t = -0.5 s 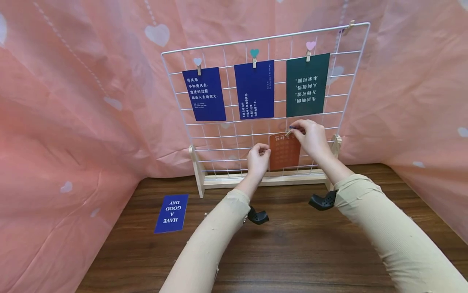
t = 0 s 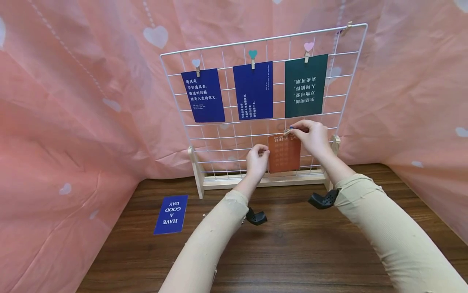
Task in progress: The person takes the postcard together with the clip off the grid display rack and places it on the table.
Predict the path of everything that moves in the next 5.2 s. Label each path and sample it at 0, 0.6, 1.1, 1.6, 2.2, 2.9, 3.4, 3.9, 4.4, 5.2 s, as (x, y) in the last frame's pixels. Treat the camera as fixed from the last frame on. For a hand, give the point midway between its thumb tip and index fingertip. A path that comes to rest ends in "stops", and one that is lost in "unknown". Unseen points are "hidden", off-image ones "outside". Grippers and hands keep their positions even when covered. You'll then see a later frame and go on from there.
orange postcard: (284, 153) (266, 163) (245, 172) (221, 186) (201, 203) (196, 212) (197, 217) stops
wooden clip with dark blue heart: (288, 132) (299, 136) (298, 145) (312, 169) (322, 189) (328, 209) (329, 214) (329, 215) (329, 216) (327, 219)
left hand: (273, 150) (255, 157) (234, 165) (209, 180) (191, 196) (187, 206) (188, 209) (189, 211) (189, 211) (192, 189)
right hand: (295, 127) (305, 134) (305, 144) (315, 166) (329, 190) (332, 207) (333, 212) (335, 215) stops

